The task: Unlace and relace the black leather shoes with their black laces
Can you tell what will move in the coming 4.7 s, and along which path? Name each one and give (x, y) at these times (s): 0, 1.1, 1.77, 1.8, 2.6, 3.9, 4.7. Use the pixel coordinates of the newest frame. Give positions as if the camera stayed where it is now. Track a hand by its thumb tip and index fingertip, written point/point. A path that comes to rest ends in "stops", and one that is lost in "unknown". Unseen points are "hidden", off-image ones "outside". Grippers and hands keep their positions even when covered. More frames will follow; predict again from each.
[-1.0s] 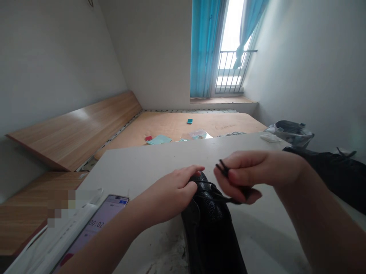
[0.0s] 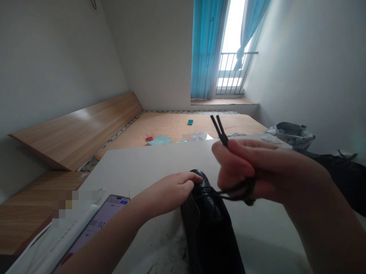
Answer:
black shoelace: (230, 192) (206, 184) (205, 187) (205, 187) (205, 186) (207, 185) (208, 187)
right hand: (224, 142)/(251, 180) (251, 113)/(244, 122) (229, 146)/(229, 151) (228, 146)/(228, 151) (217, 165)/(219, 168) (216, 169)/(221, 172) (228, 194)/(224, 198)

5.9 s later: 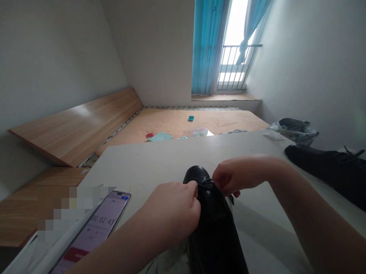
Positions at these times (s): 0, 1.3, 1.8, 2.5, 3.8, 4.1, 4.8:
black leather shoe: (214, 218) (213, 220) (212, 220) (203, 220) stops
black shoelace: (208, 184) (206, 185) (204, 187) (200, 175) (201, 186) (200, 185) (199, 179)
left hand: (194, 197)/(195, 207) (193, 197)/(195, 202) (191, 198)/(194, 202) (198, 159)/(200, 164) (198, 162)/(202, 171) (196, 163)/(200, 171) (191, 157)/(197, 163)
right hand: (229, 196)/(229, 197) (228, 198)/(230, 210) (226, 202)/(220, 207) (202, 162)/(204, 167) unknown

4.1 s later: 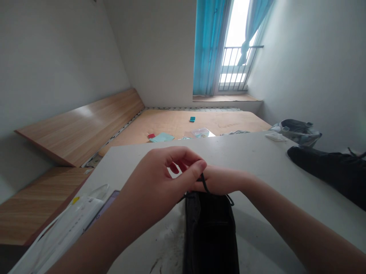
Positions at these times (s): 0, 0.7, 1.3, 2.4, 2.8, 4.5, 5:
black leather shoe: (210, 222) (211, 221) (211, 221) (211, 221) (213, 221) (216, 223) (218, 222)
black shoelace: (206, 186) (204, 180) (206, 178) (229, 170) (224, 184) (216, 194) (231, 168)
left hand: (201, 164)/(206, 172) (196, 158)/(202, 163) (199, 155)/(201, 156) (209, 163)/(208, 144) (223, 229)/(212, 188) (231, 225)/(220, 204) (224, 192)/(226, 174)
right hand: (186, 189)/(195, 195) (197, 166)/(199, 173) (200, 163)/(207, 173) (235, 150)/(248, 179) (213, 165)/(221, 174) (213, 197)/(238, 212) (212, 139)/(214, 154)

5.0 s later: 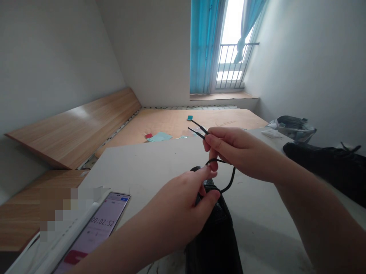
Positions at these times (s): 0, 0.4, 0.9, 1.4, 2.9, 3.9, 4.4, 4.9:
black leather shoe: (211, 221) (210, 220) (210, 220) (210, 220) (208, 220) (213, 220) (214, 216) (214, 213)
black shoelace: (224, 166) (224, 169) (208, 187) (210, 186) (202, 192) (219, 175) (223, 184) (222, 186)
left hand: (217, 191)/(220, 172) (216, 169)/(207, 196) (150, 131)/(154, 146) (181, 199)/(177, 214) (191, 200)/(189, 207) (211, 192)/(218, 197) (229, 199)/(221, 203) (224, 199)/(220, 204)
right hand: (205, 138)/(207, 152) (223, 115)/(226, 132) (232, 121)/(227, 132) (222, 164)/(231, 172) (209, 197)/(213, 203) (223, 171)/(217, 170) (228, 195)/(229, 202) (229, 203)/(233, 206)

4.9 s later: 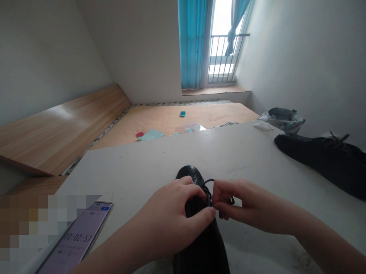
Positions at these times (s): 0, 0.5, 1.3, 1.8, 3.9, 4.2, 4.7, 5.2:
black leather shoe: (200, 222) (200, 223) (188, 264) (188, 264) (192, 233) (191, 238) stops
black shoelace: (210, 189) (209, 191) (193, 203) (169, 188) (195, 157) (199, 173) (189, 164) (189, 165)
left hand: (211, 206)/(207, 211) (206, 201)/(206, 210) (184, 173)/(192, 208) (157, 157)/(171, 145) (185, 200)/(198, 210) (206, 207)/(204, 211) (193, 173)/(188, 200) (189, 163)/(203, 181)
right hand: (218, 208)/(222, 211) (212, 202)/(216, 201) (182, 240)/(195, 269) (162, 190)/(170, 213) (189, 139)/(205, 173) (191, 130)/(196, 163) (190, 135)/(189, 148) (199, 135)/(199, 144)

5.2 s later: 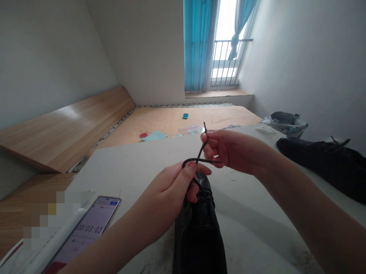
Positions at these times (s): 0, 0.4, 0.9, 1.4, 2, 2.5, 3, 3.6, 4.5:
black shoelace: (196, 162) (189, 183) (192, 176) (193, 181) (199, 185) (198, 200) (199, 198) (201, 197) (206, 195)
left hand: (196, 160)/(208, 177) (193, 156)/(198, 185) (204, 173)/(214, 202) (203, 175)/(211, 199) (205, 184)/(214, 200) (172, 192)/(156, 221) (188, 205)/(184, 213) (177, 208)/(168, 229) (196, 211)/(182, 228)
right hand: (206, 135)/(206, 144) (207, 202)/(197, 215) (203, 189)/(206, 191) (204, 176)/(208, 179) (205, 193)/(202, 183) (236, 201)/(244, 205) (212, 208)/(221, 204) (218, 202)/(233, 206) (214, 180)/(205, 175)

